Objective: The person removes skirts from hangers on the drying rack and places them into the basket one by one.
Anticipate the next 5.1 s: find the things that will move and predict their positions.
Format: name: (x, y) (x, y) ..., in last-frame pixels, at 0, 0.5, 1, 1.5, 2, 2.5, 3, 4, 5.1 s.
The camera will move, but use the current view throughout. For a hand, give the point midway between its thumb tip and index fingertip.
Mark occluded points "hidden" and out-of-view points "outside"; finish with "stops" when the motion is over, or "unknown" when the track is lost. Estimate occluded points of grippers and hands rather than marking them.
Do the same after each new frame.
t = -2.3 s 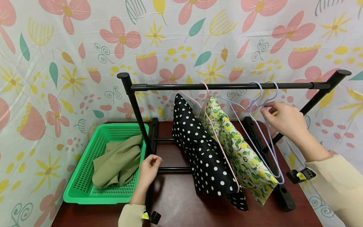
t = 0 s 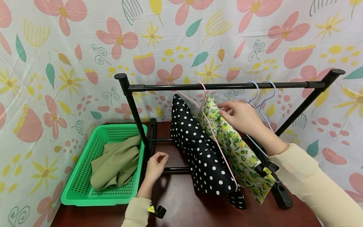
left hand: (174, 156) (176, 155) (177, 154) (179, 155) (180, 156) (181, 156) (182, 157) (182, 154) (184, 149)
right hand: (224, 110) (212, 109) (206, 110) (205, 111) (202, 109) (203, 108) (204, 108) (204, 107) (199, 103)

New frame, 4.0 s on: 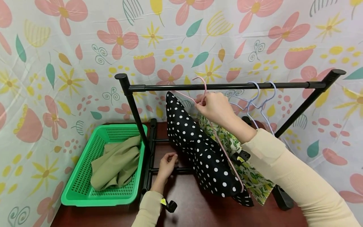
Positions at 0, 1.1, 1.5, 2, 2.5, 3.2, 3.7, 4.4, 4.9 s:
black polka-dot skirt: (202, 152) (198, 152) (196, 152) (194, 151) (191, 150) (190, 147) (188, 146) (187, 145) (183, 142)
pink hanger: (212, 124) (210, 122) (211, 122) (214, 123) (217, 124) (217, 124) stops
left hand: (182, 154) (184, 149) (182, 152) (178, 153) (173, 152) (171, 144) (170, 139) (167, 132) (160, 129)
right hand: (205, 108) (200, 103) (203, 104) (205, 102) (213, 107) (216, 107) (213, 106) (216, 109) (218, 109)

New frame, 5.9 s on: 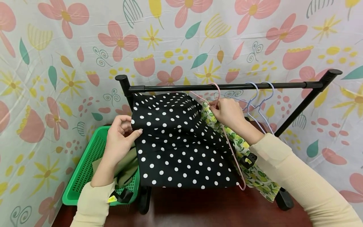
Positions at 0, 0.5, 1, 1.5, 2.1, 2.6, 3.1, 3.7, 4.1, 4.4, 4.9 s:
black polka-dot skirt: (179, 142) (179, 142) (178, 142) (178, 143) (179, 145) (179, 144) (178, 138) (168, 136) (151, 135) (134, 142) (119, 142)
left hand: (143, 125) (144, 127) (139, 131) (138, 134) (136, 133) (133, 129) (125, 125) (106, 114) (96, 112) (83, 111) (56, 112)

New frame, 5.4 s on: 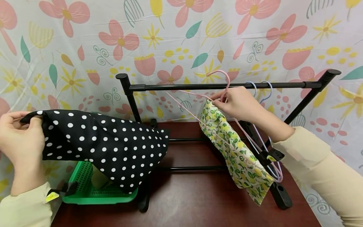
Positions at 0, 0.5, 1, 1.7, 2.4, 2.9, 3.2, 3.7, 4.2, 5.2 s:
black polka-dot skirt: (108, 144) (102, 148) (97, 150) (100, 151) (112, 156) (123, 161) (126, 161) (125, 161) (122, 161) (114, 158)
pink hanger: (229, 122) (238, 118) (247, 117) (260, 117) (274, 120) (283, 121) (285, 121) (291, 121) (294, 121) (305, 124)
left hand: (38, 115) (33, 118) (27, 123) (42, 123) (76, 130) (111, 146) (121, 152) (132, 162) (130, 172) (125, 169)
right hand: (220, 105) (232, 102) (239, 100) (254, 103) (282, 106) (294, 103) (296, 104) (302, 107) (305, 106) (325, 108)

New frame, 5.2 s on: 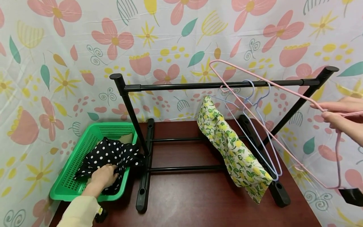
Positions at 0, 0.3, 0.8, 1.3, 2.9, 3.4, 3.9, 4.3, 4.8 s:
pink hanger: (303, 122) (301, 122) (300, 123) (301, 124) hidden hidden (320, 125) (317, 131) (310, 139)
left hand: (123, 171) (124, 163) (131, 162) (135, 161) (135, 161) (138, 164) (137, 163) (136, 159) (137, 156)
right hand: (324, 106) (321, 106) (317, 109) (319, 109) unknown

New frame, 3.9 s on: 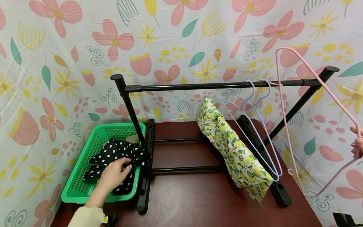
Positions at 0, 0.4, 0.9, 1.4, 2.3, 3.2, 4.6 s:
pink hanger: (320, 125) (318, 131) (311, 140) (306, 146) (298, 150) (289, 141) (281, 126)
left hand: (138, 164) (136, 159) (137, 156) (138, 155) (143, 155) (142, 157) (152, 157)
right hand: (358, 136) (354, 141) (345, 149) (337, 157) (328, 155) (308, 138) (285, 111)

